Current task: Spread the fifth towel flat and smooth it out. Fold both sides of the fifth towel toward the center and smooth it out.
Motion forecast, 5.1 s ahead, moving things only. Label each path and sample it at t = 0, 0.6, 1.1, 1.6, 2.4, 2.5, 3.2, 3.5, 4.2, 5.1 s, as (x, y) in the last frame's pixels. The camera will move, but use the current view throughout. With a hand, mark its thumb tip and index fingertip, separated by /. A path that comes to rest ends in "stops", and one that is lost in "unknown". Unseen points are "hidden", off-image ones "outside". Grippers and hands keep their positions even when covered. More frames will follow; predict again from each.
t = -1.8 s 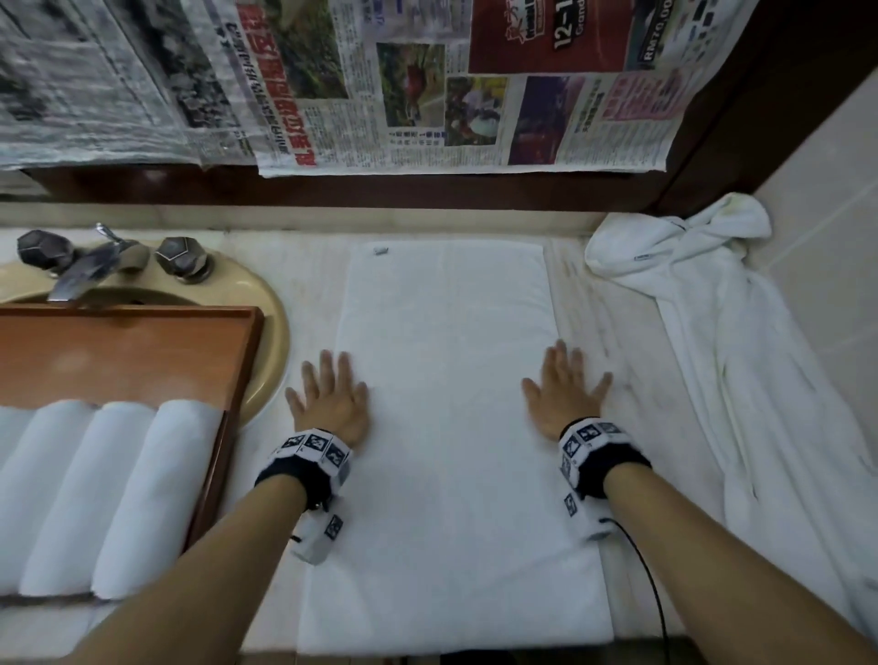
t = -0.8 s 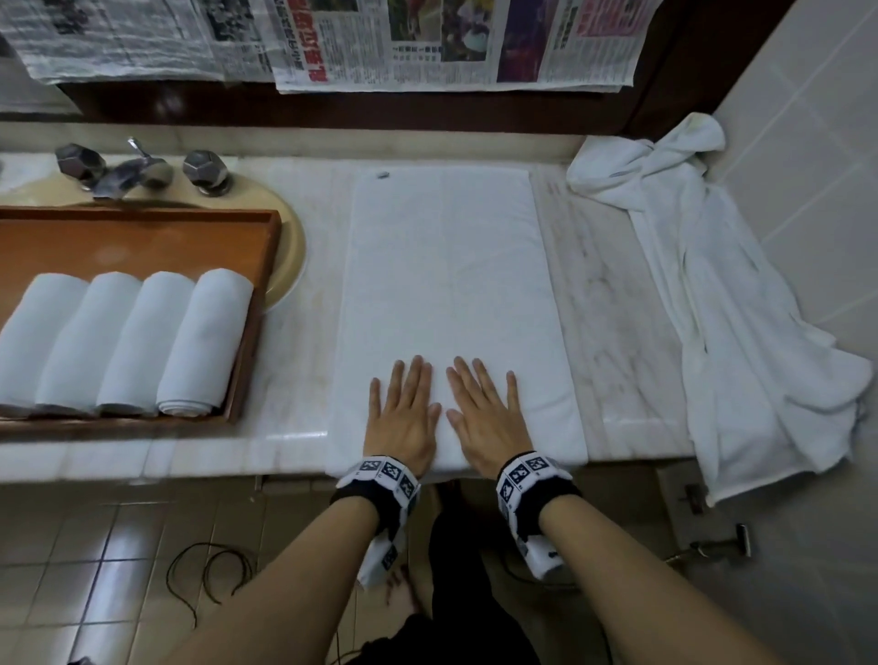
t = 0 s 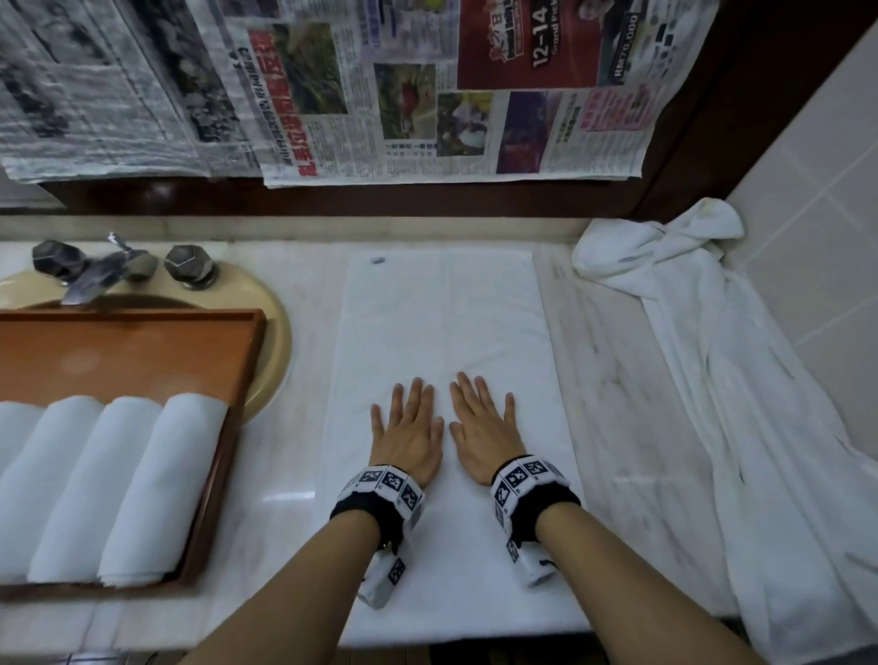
white hand towel: (446, 422) (446, 422) (446, 404) (438, 395) (406, 396) (399, 395) (407, 406) (408, 402) (402, 395) (406, 436)
left hand: (439, 411)/(428, 380) (416, 309)/(410, 290) (379, 310)/(358, 284) (413, 285)/(406, 307) (405, 295)/(403, 304) (384, 298)/(380, 306) (343, 321)/(344, 334) (339, 320)/(338, 334) (343, 323)/(344, 342) (379, 392)/(383, 394)
right hand: (454, 417)/(455, 378) (468, 307)/(466, 280) (521, 261)/(520, 251) (461, 230)/(454, 228) (418, 212)/(413, 217) (401, 214)/(399, 219) (383, 254)/(376, 252) (385, 247)/(384, 248) (366, 289)/(352, 263) (435, 434)/(421, 420)

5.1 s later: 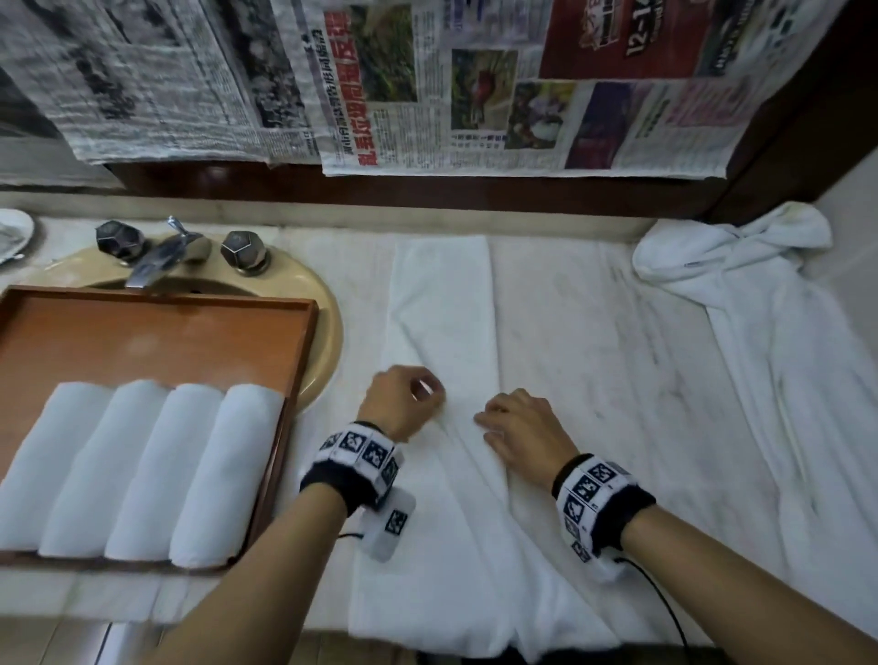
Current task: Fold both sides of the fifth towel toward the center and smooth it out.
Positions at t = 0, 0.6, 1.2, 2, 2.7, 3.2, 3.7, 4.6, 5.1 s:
white hand towel: (453, 432) (449, 421) (447, 422) (442, 425) stops
left hand: (435, 390)/(439, 392) (473, 511)/(481, 491) (454, 572)/(451, 557) (403, 644)/(387, 627) (398, 608)/(371, 619) (370, 592)/(360, 611) (361, 591)/(355, 615) (357, 564)/(336, 549) (359, 524)/(339, 510)
right hand: (487, 434)/(473, 419) (495, 500)/(484, 420) (494, 500)/(487, 424) (498, 506)/(489, 428) (488, 538)/(517, 555) (435, 534)/(434, 514) (378, 505)/(365, 516) (383, 468)/(359, 471) (387, 462)/(367, 445)

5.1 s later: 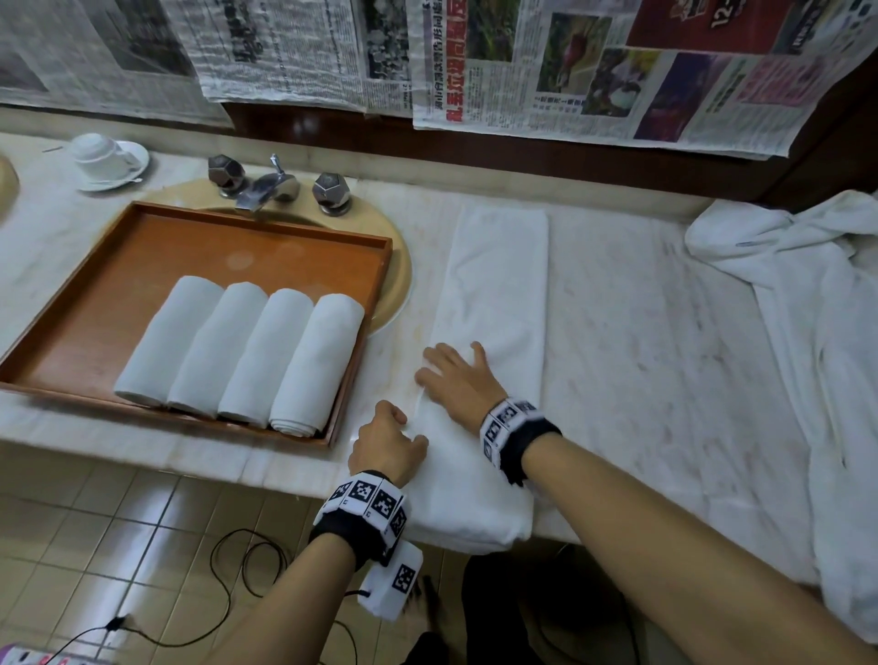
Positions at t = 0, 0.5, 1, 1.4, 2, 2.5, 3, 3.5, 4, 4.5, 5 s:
white hand towel: (486, 370) (482, 376) (478, 375) (477, 367) (487, 353) (487, 353) (487, 353) (501, 343) (506, 366) stops
left hand: (421, 429)/(405, 415) (444, 369)/(424, 355) (447, 336)/(426, 324) (445, 305)/(427, 295) (484, 279)/(453, 260) (526, 249)/(514, 231) (492, 287)/(494, 258) (503, 269)/(504, 238) (477, 368)/(469, 335) (436, 411)/(417, 376) (496, 405)/(482, 371)
right hand: (448, 383)/(430, 367) (519, 380)/(523, 353) (529, 354)/(525, 324) (520, 341)/(531, 301) (524, 312)/(531, 285) (512, 315)/(530, 276) (535, 292)/(549, 265) (520, 284)/(524, 254) (536, 387)/(550, 354) (560, 429)/(583, 395) (519, 432)/(533, 393)

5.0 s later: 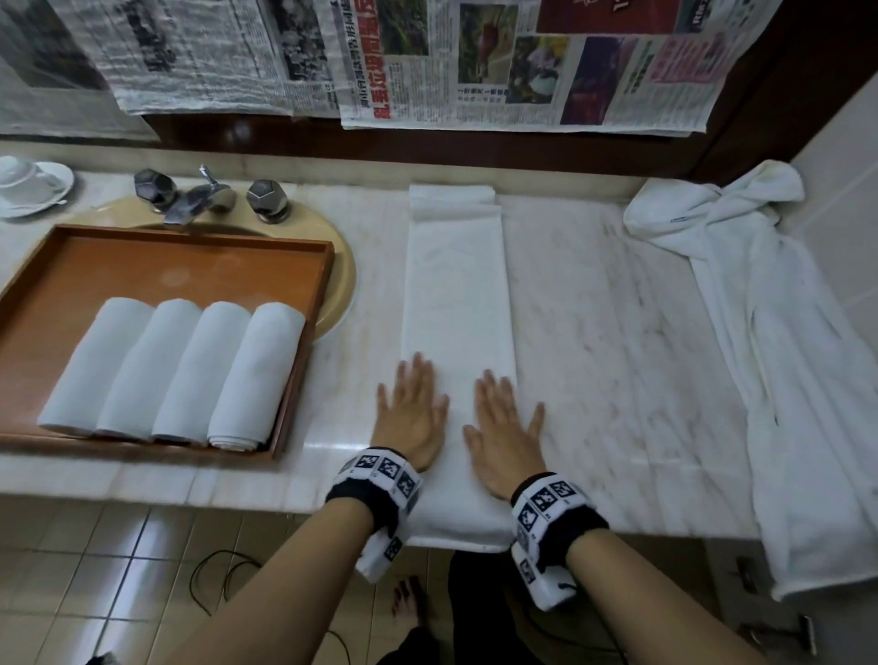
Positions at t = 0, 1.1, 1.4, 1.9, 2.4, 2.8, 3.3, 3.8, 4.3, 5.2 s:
white hand towel: (457, 359) (451, 332) (448, 339) stops
left hand: (442, 399)/(429, 366) (445, 321)/(443, 288) (419, 376)/(411, 341) (445, 446)/(442, 400) (402, 435)/(388, 394) (441, 387)/(422, 390) (443, 341)/(414, 315) (429, 376)/(422, 340) (396, 443)/(400, 431) (392, 479)/(392, 471)
right hand: (468, 423)/(481, 384) (457, 334)/(466, 303) (476, 389)/(491, 350) (453, 439)/(465, 396) (492, 438)/(511, 399) (484, 404)/(477, 385) (480, 367)/(478, 336) (453, 397)/(461, 354) (432, 461)/(431, 450) (490, 486)/(482, 485)

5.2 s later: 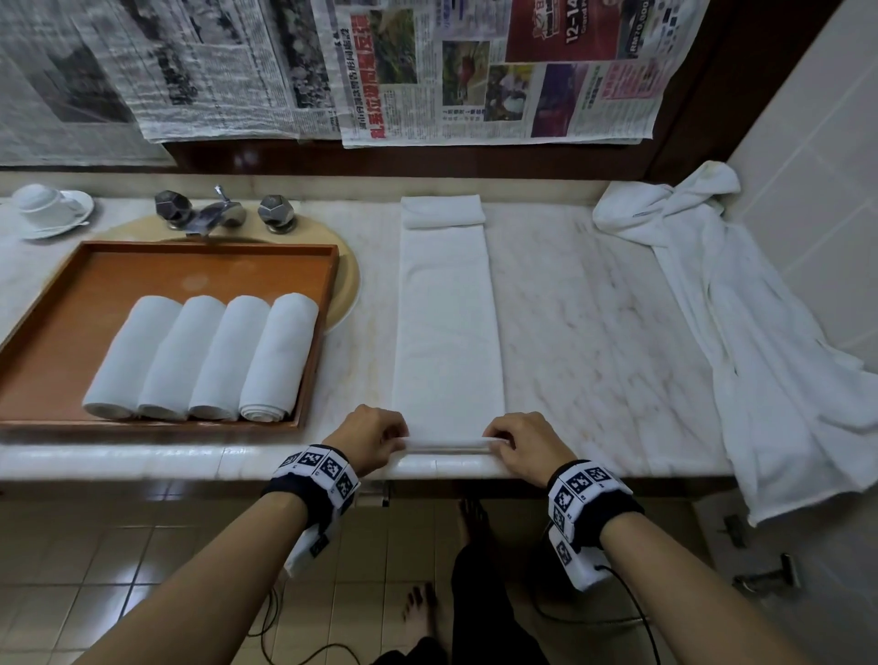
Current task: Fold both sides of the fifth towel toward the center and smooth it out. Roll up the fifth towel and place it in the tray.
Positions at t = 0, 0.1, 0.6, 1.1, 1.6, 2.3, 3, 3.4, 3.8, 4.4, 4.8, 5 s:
left hand: (405, 441)/(404, 435) (404, 439)/(402, 435) (402, 434)/(404, 434) (424, 446)/(413, 434) (411, 431)/(414, 427) (407, 420)/(422, 421) (417, 429)/(413, 422) (420, 410)/(420, 405) (422, 415)/(424, 415) (430, 405)/(429, 396) (430, 397)/(431, 392) (425, 404)/(429, 405)
right hand: (493, 441)/(486, 442) (498, 440)/(493, 440) (498, 435)/(494, 438) (480, 453)/(495, 452) (495, 430)/(490, 429) (500, 415)/(491, 423) (488, 419)/(483, 416) (492, 409)/(483, 410) (480, 431)/(480, 426) (496, 411)/(473, 403) (489, 406)/(476, 401) (484, 432)/(472, 420)

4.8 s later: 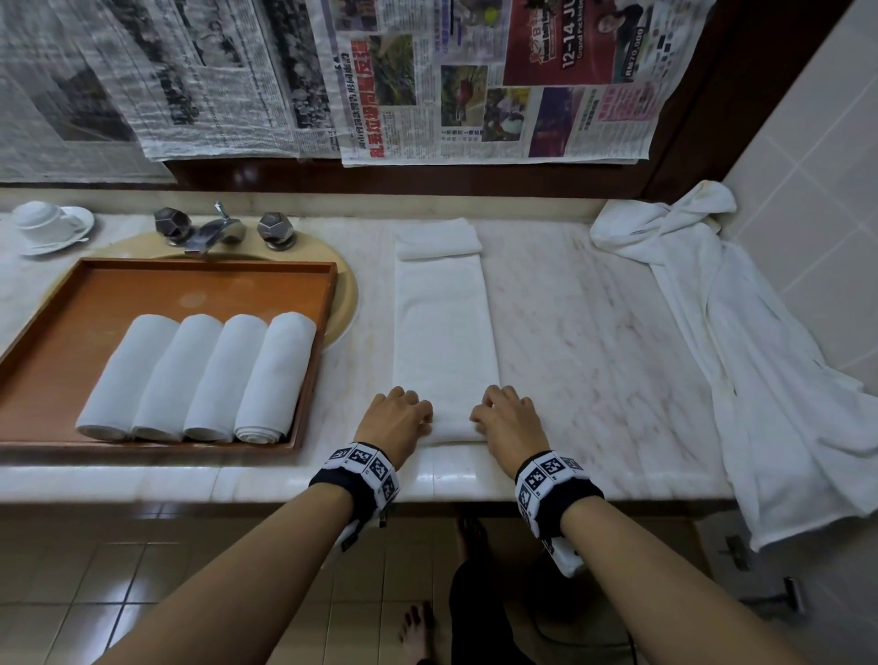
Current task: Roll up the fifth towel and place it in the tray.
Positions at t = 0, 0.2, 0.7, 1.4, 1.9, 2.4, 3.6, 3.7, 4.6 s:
white hand towel: (444, 335) (444, 334) (445, 332) (447, 343) (449, 349) (451, 351) (449, 356) (450, 353) (450, 362)
left hand: (428, 418)/(429, 412) (423, 425)/(427, 425) (406, 455)/(421, 440) (426, 442)/(436, 433) (445, 423)/(446, 426) (452, 444)/(451, 440) (429, 440)/(446, 423) (427, 435)/(445, 418) (435, 433)/(447, 416)
right hand: (487, 427)/(474, 421) (482, 453)/(470, 441) (484, 456)/(469, 438) (474, 460)/(461, 433) (478, 473)/(464, 438) (466, 461)/(463, 435) (477, 438)/(458, 421) (476, 427)/(458, 413) (470, 437)/(461, 412)

